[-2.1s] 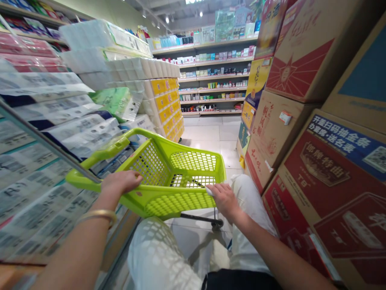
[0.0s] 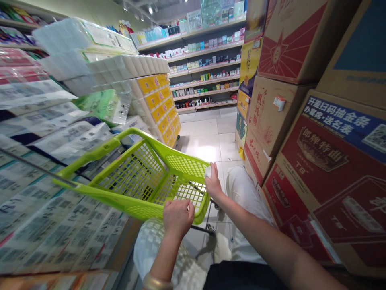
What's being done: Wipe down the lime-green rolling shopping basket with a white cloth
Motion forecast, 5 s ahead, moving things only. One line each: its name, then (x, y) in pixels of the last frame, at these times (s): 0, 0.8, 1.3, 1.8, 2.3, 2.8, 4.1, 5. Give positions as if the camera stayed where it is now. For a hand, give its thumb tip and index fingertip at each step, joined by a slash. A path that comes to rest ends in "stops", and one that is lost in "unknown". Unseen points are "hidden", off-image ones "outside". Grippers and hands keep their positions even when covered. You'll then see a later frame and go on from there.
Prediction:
white cloth: (208, 172) (209, 174) (205, 189) (197, 211) (199, 213) (206, 193) (195, 223) (214, 181)
left hand: (191, 201)/(189, 211) (189, 208)/(189, 217) (186, 210)/(186, 219) (185, 213)/(186, 219) (185, 212)/(184, 222) (185, 213)/(184, 224) stops

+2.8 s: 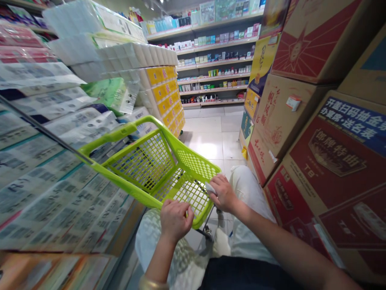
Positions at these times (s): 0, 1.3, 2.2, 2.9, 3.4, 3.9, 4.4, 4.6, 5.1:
lime-green rolling shopping basket: (166, 171) (168, 170) (169, 170) (168, 170) (169, 169) (170, 168) (173, 165) (174, 167) (178, 168)
white cloth: (210, 188) (198, 217) (219, 177) (218, 179) (216, 187) (213, 192) (198, 205) (206, 208) (203, 186)
left hand: (189, 206)/(187, 217) (189, 207)/(188, 217) (190, 207)/(188, 219) (190, 206)/(189, 218) (191, 207)/(189, 218) (189, 203)/(186, 214) (176, 190)/(178, 194) (182, 193)/(185, 193) (195, 207)/(199, 206)
right hand: (208, 195)/(207, 195) (197, 219)/(197, 216) (217, 182)/(211, 177) (217, 185)/(211, 181) (215, 193)/(209, 191) (210, 196)/(207, 194) (198, 209)/(192, 204) (205, 209)/(198, 202) (202, 190)/(198, 175)

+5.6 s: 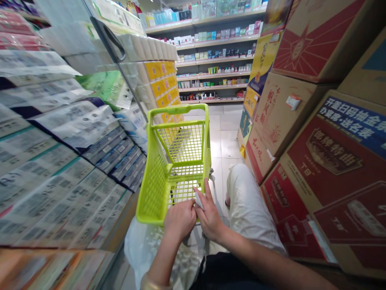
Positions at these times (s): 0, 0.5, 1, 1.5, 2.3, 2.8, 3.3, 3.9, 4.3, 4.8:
white cloth: (198, 200) (199, 208) (200, 210) (198, 185) (196, 189) (193, 205) (195, 204) (202, 197) (206, 176) (210, 177)
right hand: (197, 203)/(193, 186) (197, 213)/(192, 196) (200, 223)/(191, 223) (201, 193)/(192, 191) (199, 192)/(193, 188) (198, 202)/(189, 196) (199, 206)/(197, 189) (203, 200)/(204, 183) (206, 179)/(210, 168) (209, 181)/(210, 172)

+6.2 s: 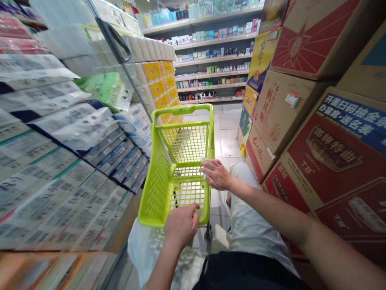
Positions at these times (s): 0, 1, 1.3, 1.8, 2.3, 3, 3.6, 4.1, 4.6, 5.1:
lime-green rolling shopping basket: (181, 165) (184, 166) (184, 170) (180, 176) (178, 181) (178, 180) (174, 178) (172, 177) (170, 179) (172, 184)
white cloth: (204, 168) (204, 183) (208, 174) (197, 196) (195, 203) (194, 212) (193, 212) (191, 199) (177, 227) (171, 248)
left hand: (193, 213)/(198, 209) (193, 214)/(197, 212) (191, 216)/(195, 214) (180, 224)/(185, 223) (175, 229)/(179, 228) (177, 224)/(181, 225) (176, 220)/(179, 224) (170, 222)/(172, 227) (163, 226)/(165, 231) (154, 224)/(161, 223)
right hand: (205, 179)/(198, 175) (205, 204)/(196, 197) (203, 188)/(196, 180) (191, 200)/(193, 196) (188, 210)/(190, 202) (187, 212)/(188, 205) (185, 211)/(187, 205) (183, 195)/(186, 192) (170, 220)/(175, 215) (161, 241)/(167, 232)

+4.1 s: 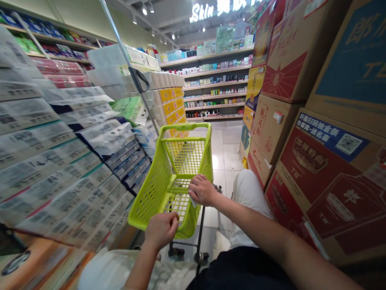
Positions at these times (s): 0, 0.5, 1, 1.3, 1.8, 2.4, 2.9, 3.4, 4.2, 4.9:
lime-green rolling shopping basket: (178, 179) (176, 181) (178, 183) (182, 186) (182, 190) stops
white cloth: (194, 198) (181, 221) (175, 238) (177, 242) (200, 204) (199, 201) (202, 191) (203, 193) (193, 217) (200, 196)
left hand: (174, 218)/(176, 224) (168, 220)/(169, 227) (162, 215)/(167, 219) (169, 211)/(172, 214) (197, 216)/(190, 207) (200, 225)/(194, 215) (197, 226)/(193, 216) (193, 228)/(192, 214) (192, 226)/(190, 214) (191, 226)/(189, 214)
right hand: (187, 194)/(189, 192) (175, 214)/(179, 211) (167, 231)/(172, 224) (169, 236)/(172, 230) (194, 200)/(193, 200) (195, 194)/(195, 197) (199, 186)/(199, 188) (199, 186)/(199, 188) (190, 207)/(189, 205) (195, 191)/(195, 191)

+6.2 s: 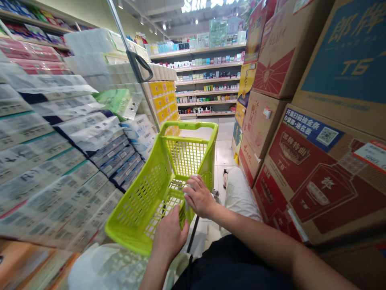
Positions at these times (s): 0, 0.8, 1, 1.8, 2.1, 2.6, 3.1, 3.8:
white cloth: (187, 199) (191, 193) (189, 193) (190, 192) (187, 197) (188, 196) (190, 189) (191, 191)
right hand: (185, 195)/(183, 191) (188, 188)/(186, 185) (187, 188)/(184, 186) (188, 188)/(186, 186) (186, 190)/(184, 188) (187, 190)/(185, 187) stops

